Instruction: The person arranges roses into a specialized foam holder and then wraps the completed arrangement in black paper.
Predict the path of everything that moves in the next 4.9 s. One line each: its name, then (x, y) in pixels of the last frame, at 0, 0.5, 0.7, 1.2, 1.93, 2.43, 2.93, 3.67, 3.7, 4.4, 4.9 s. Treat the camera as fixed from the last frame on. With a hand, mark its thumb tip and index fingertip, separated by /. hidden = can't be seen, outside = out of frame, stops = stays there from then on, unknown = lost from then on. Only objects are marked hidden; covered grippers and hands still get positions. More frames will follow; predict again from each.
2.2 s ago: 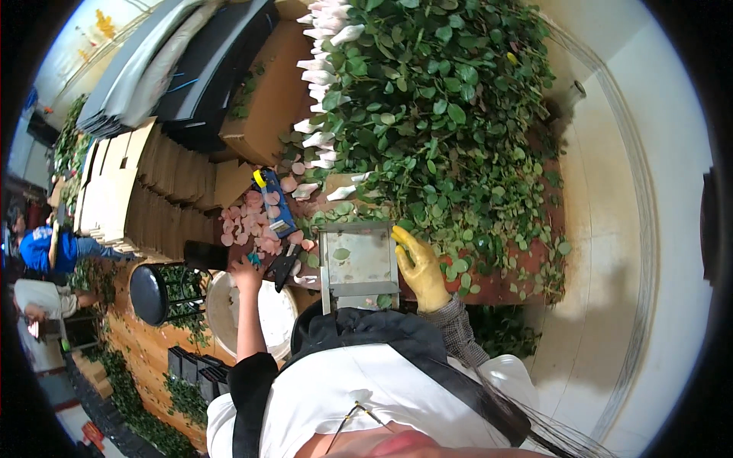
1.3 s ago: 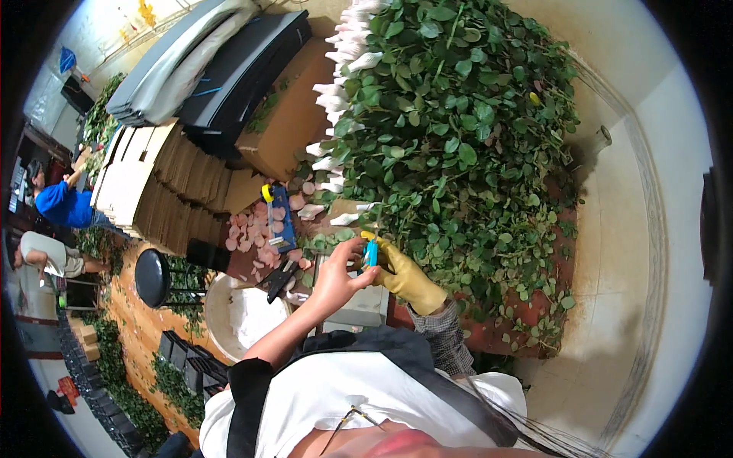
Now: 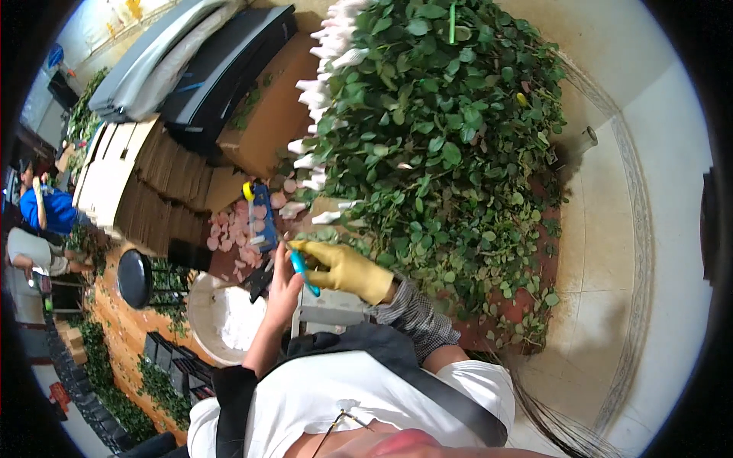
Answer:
teal-handled scissors: (301, 269) (231, 256) (231, 258) stops
black corrugated wrapping sheet: hidden hidden hidden (134, 52) (95, 84) (212, 158) (272, 295) (311, 289) (314, 289) (347, 278) (337, 280)
left hand: (303, 272)/(291, 241) (244, 256)/(227, 251) (242, 244)/(229, 238) (112, 97)/(118, 77) (164, 113)/(159, 107) (158, 97)/(208, 89) (312, 251)/(335, 228) (325, 286)/(331, 278) (330, 288)/(336, 281) (337, 307)/(343, 270) (320, 292)/(326, 274)
right hand: (307, 270)/(296, 238) (309, 288)/(305, 266) (317, 290)/(320, 267) (326, 291)/(329, 274) (302, 189)/(329, 128) (275, 261)/(219, 230) (369, 274)/(337, 239) (316, 300)/(312, 290) (316, 301)/(312, 290) (323, 310)/(318, 280) (346, 299)/(342, 261)

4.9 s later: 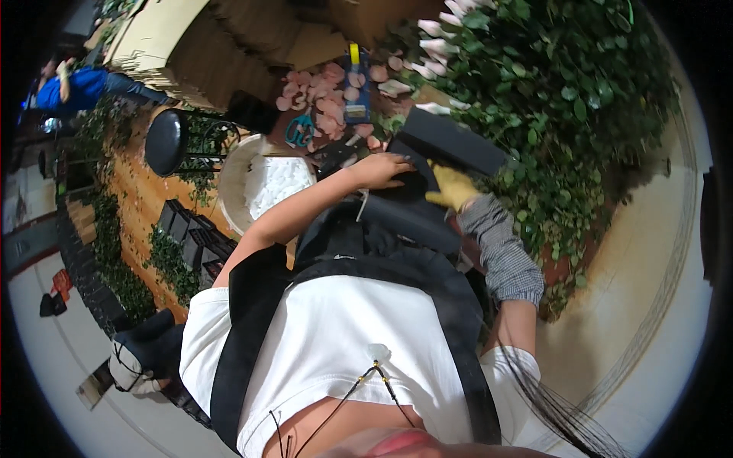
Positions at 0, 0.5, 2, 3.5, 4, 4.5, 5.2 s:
small brown cardboard piece: hidden (322, 47) (399, 171) (391, 170) (395, 157) stops
left hand: (397, 185)/(409, 167) (329, 70)/(328, 47) (391, 161)/(378, 156) (390, 188)/(386, 179) (393, 175)/(388, 168) (395, 176)/(390, 171) (395, 179)/(395, 170)
right hand: (425, 200)/(429, 159) (429, 211)/(432, 163) (417, 174)/(412, 154) (507, 145)/(513, 136) (516, 116)/(523, 102) (488, 162)/(491, 156) (512, 78)/(514, 59)

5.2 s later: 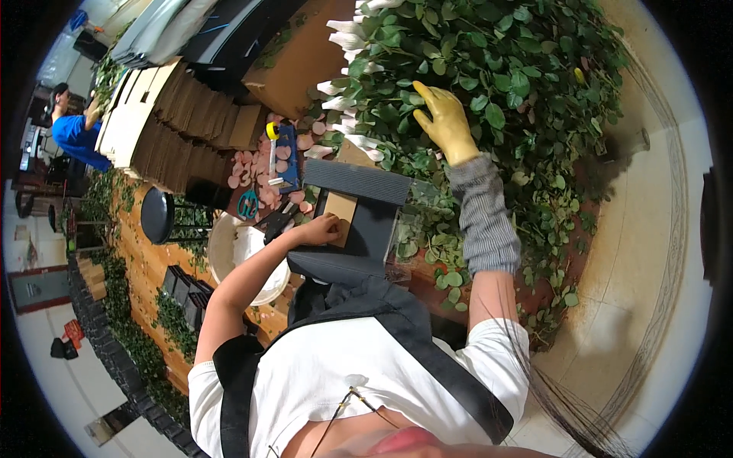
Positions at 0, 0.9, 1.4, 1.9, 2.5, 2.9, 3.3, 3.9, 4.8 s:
pair of pink roses: (429, 97) (445, 220) (410, 286) (417, 289) (376, 245) (375, 242) (378, 241) (382, 243) (385, 244)
left hand: (339, 236)/(340, 228) (346, 222)/(355, 201) (382, 301)/(388, 243) (386, 307)/(383, 249) (324, 237)/(323, 237) (341, 222)/(351, 201) (341, 226)/(340, 212) (340, 242)/(348, 216) (338, 243)/(344, 216)
right hand: (422, 110)/(418, 90) (481, 230)/(488, 219) (437, 282)/(444, 261) (449, 284)/(445, 262) (416, 251)/(415, 240) (410, 251)/(412, 243) (411, 251)/(410, 243) (407, 255)/(408, 245) (439, 112)/(438, 99)

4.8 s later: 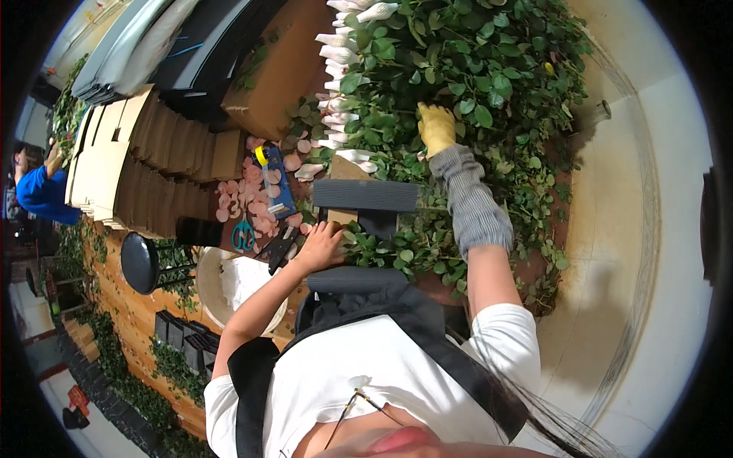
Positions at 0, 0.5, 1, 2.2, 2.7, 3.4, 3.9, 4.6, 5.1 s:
pink rose with leafy stem: (418, 114) (413, 126) (391, 145) (466, 236) (449, 237) (388, 232) (387, 236) stops
pink rose with leafy stem: hidden hidden hidden hidden hidden hidden (442, 49) (440, 50) (488, 81)
left hand: (342, 257)/(343, 230) (344, 256)/(345, 226) (341, 160)/(340, 139) (432, 263)/(437, 242) (405, 264)/(416, 239) (337, 252)/(343, 235) (338, 246)/(338, 222) (336, 248)/(336, 225) (346, 248)/(343, 220)
right hand: (421, 115)/(419, 103) (451, 131)/(450, 115) (446, 158)/(435, 138) (544, 235)/(532, 216) (488, 204)/(491, 183) (425, 241)/(427, 241) (423, 247)/(423, 239) (465, 66)/(469, 57) (549, 138)/(550, 121)

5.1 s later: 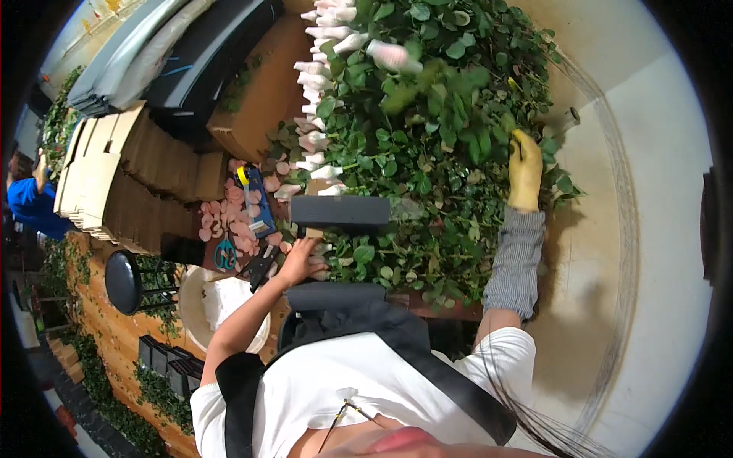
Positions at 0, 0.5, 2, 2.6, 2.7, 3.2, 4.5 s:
pink rose with leafy stem: (452, 97) (385, 241) (378, 260) (373, 252) (373, 252) (373, 252) hidden
pink rose with leafy stem: hidden hidden hidden hidden hidden (427, 14) (367, 239)
right hand: (515, 145)/(514, 129) (431, 245)/(429, 241) (423, 282)/(429, 270) (442, 261)/(448, 249) (455, 230)/(462, 216) (452, 34)/(447, 18) (402, 249)/(403, 244)

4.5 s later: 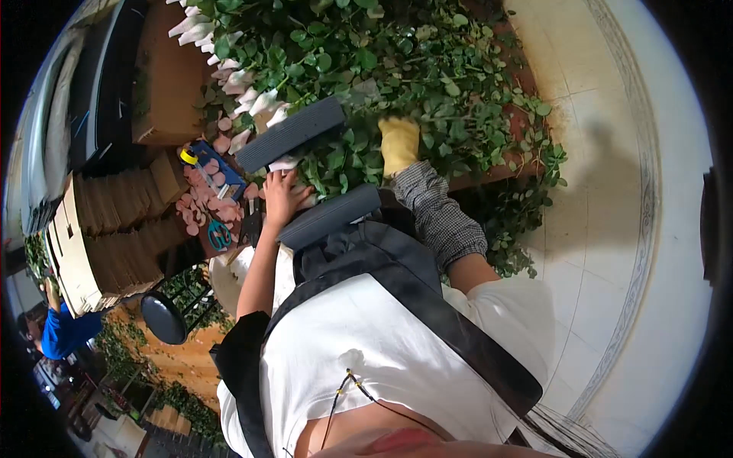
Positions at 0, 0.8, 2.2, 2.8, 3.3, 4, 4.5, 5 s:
pink rose with leafy stem: (344, 143) (304, 153) stops
white mesh bud sleeves: hidden hidden (309, 179) (287, 198) (299, 186) (301, 170) (296, 197) (257, 192)
left hand: (308, 188)/(294, 172) (320, 187)/(305, 166) (309, 185)/(300, 187) (290, 193)/(293, 195) (294, 184)/(292, 187) (298, 170)/(293, 171) (289, 172)/(288, 178) (257, 195)/(261, 197)
right hand: (383, 136)/(382, 130) (296, 149)/(278, 133) (329, 183)/(337, 169) (339, 180)/(341, 172) (335, 179)/(337, 168) (328, 166)/(332, 156) (315, 164)/(311, 150) (329, 146)/(332, 136)

